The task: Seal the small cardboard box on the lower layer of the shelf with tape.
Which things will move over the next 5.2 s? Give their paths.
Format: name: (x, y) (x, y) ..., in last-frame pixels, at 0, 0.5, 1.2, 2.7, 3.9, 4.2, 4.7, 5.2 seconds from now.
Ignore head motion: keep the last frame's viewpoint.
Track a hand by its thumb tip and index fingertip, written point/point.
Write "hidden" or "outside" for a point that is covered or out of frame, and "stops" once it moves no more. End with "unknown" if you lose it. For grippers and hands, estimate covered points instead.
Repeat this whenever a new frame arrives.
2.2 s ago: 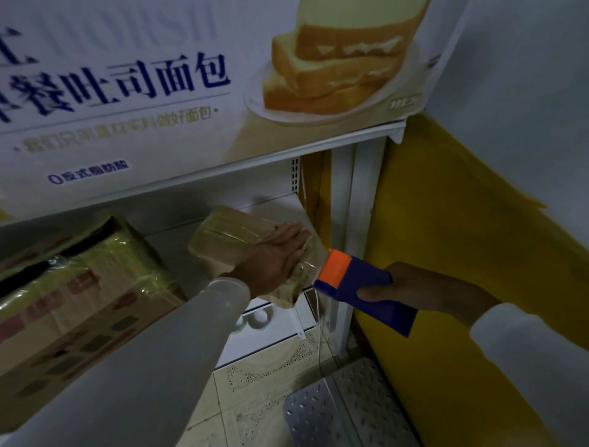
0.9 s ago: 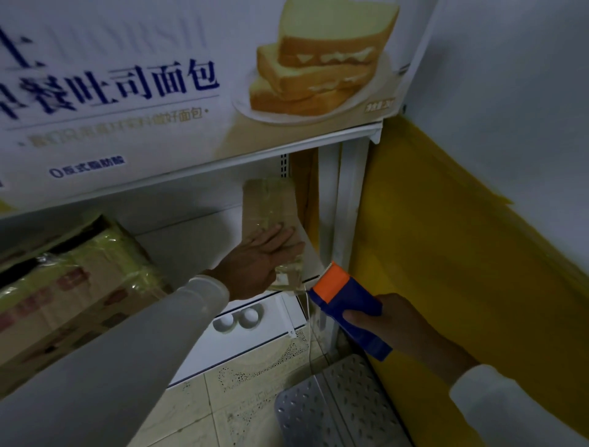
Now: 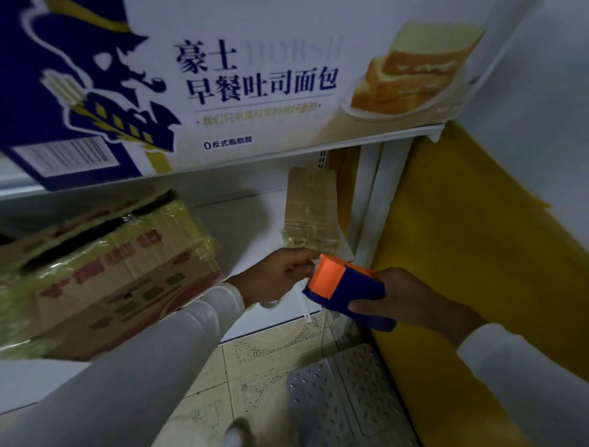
blue and orange tape dispenser: (348, 292) (339, 290) (335, 284) (374, 254) (377, 265) (370, 263) (370, 263) (399, 269)
small plain cardboard box with white label: (311, 210) (311, 210) (311, 210) (311, 210) (308, 208) (309, 208) (304, 205) (306, 227)
left hand: (310, 267)/(324, 259) (303, 268)/(310, 279) (291, 267)/(304, 271) (277, 236)/(286, 233) (321, 243)/(330, 214) (321, 243)/(331, 214) (333, 237)/(317, 198) (260, 235)/(284, 216)
right hand: (347, 305)/(352, 297) (341, 301)/(339, 294) (337, 297)/(335, 291) (366, 258)/(387, 262) (370, 270)/(378, 276) (356, 266)/(383, 269) (359, 264)/(389, 276) (390, 274)/(414, 289)

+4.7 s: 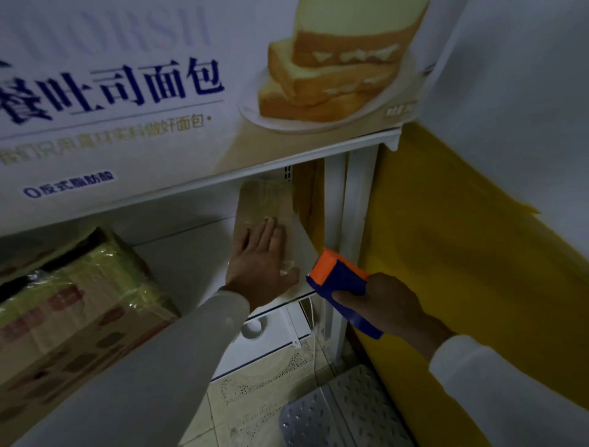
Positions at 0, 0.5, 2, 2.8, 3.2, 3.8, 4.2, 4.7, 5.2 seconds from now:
blue and orange tape dispenser: (346, 291) (378, 298) (316, 339) (340, 309) (333, 298) (325, 291) (324, 291) (324, 290) (377, 287)
small plain cardboard box with white label: (262, 232) (266, 259) (259, 249) (259, 249) (259, 249) (259, 249) (259, 249) (259, 249) (276, 241)
left hand: (301, 266)/(280, 221) (216, 271)/(243, 246) (276, 311)/(293, 309) (224, 292)/(232, 303) (227, 296)/(232, 308) (228, 292)/(223, 296) (254, 289)/(252, 282) (270, 284)/(279, 239) (275, 275)/(286, 239)
right hand: (335, 294)/(368, 305) (369, 304)/(398, 320) (317, 355)/(321, 345) (340, 325)/(345, 320) (323, 308)/(350, 305) (313, 298)/(342, 301) (313, 297)/(340, 298) (311, 295)/(334, 300) (368, 293)/(386, 299)

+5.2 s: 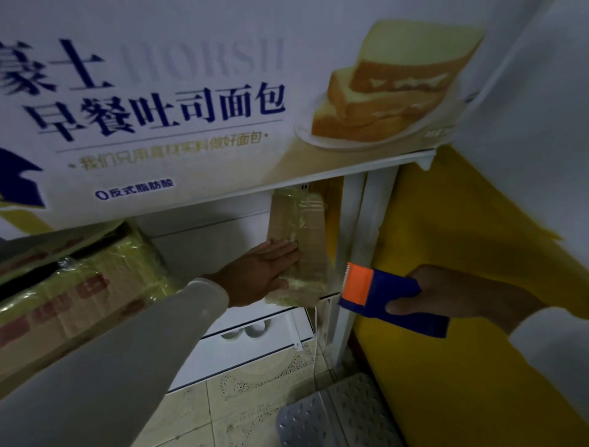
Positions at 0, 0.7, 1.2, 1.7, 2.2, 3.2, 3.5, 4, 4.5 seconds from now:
blue and orange tape dispenser: (392, 300) (406, 313) (379, 318) (373, 318) (351, 328) (70, 413) (120, 405) (131, 402) outside
small plain cardboard box with white label: (297, 247) (298, 246) (297, 243) (289, 249) (283, 258) stops
cardboard box with red lettering: (78, 304) (78, 304) (78, 304) (78, 304) (78, 304) (36, 329) (77, 338) (59, 334) (10, 340)
left hand: (290, 279)/(303, 244) (314, 284)/(315, 259) (335, 283)/(318, 241) (331, 285)/(311, 239) (278, 317)/(263, 264) outside outside/(5, 332) outside outside
right hand: (383, 305)/(399, 312) (383, 308)/(413, 310) (368, 321)/(406, 335) (366, 322)/(389, 339) (343, 334)/(372, 352) (43, 426)/(90, 424) (89, 424)/(135, 412) (120, 413)/(145, 419) outside

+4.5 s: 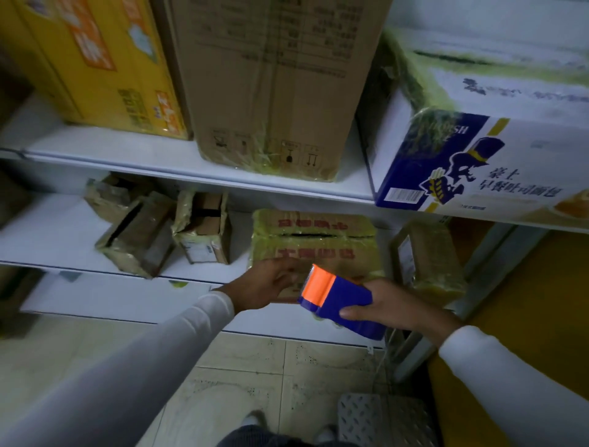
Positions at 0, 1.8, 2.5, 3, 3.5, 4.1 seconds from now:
blue and orange tape dispenser: (341, 300) hidden (349, 229) (346, 233) (342, 239) (335, 243)
left hand: (297, 275)/(313, 266) (242, 224)/(241, 231) (242, 233)/(242, 238) (250, 229)/(251, 238) (259, 234)/(254, 241) (284, 238)/(279, 221)

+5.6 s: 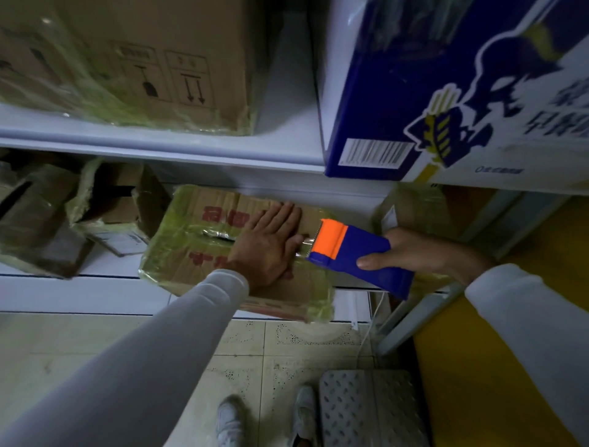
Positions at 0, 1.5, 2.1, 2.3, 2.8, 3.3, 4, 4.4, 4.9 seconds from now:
blue and orange tape dispenser: (360, 257) (395, 314) (326, 363) (316, 359) (277, 352) (279, 347) (262, 333) (315, 301) (324, 282)
cardboard box with red lettering: (241, 251) (280, 222) (256, 234) (244, 239) (242, 233) stops
left hand: (298, 236)/(295, 207) (336, 269)/(334, 229) (265, 279)/(292, 250) (265, 295)/(284, 251) (230, 310)/(253, 304) (223, 316)/(242, 324) (213, 307)/(221, 316) (158, 262)/(168, 271) (200, 256)/(199, 249)
right hand: (351, 263)/(365, 269) (378, 312)/(385, 309) (315, 365)/(347, 387) (310, 365)/(333, 378) (269, 379)/(282, 345) (272, 377)/(286, 341) (255, 363)/(269, 329) (305, 311)/(326, 312) (310, 292)/(331, 291)

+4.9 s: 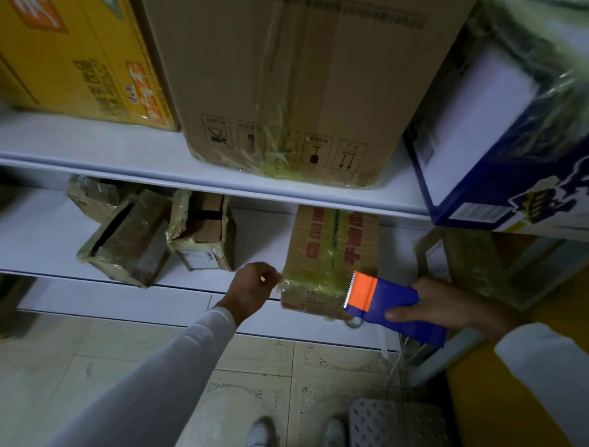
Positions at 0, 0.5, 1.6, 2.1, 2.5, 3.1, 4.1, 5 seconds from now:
blue and orange tape dispenser: (394, 307) (393, 306) (392, 305) (375, 305) (424, 318) (400, 337) (411, 322) (473, 351)
cardboard box with red lettering: (329, 260) (329, 260) (337, 256) (317, 254) (320, 256) (320, 256) (332, 265) (339, 268)
left hand: (277, 276)/(275, 269) (271, 275)/(277, 282) (333, 286)/(341, 257) (312, 286)/(315, 261) (321, 288)/(323, 259) (363, 307)/(338, 265) (321, 317)/(333, 277) (411, 323)/(392, 284)
right hand: (384, 314)/(399, 316) (381, 311)/(398, 315) (382, 311)/(390, 310) (368, 309)/(380, 313) (411, 323)/(439, 327) (384, 331)/(404, 333) (402, 329)/(417, 335) (465, 361)/(478, 363)

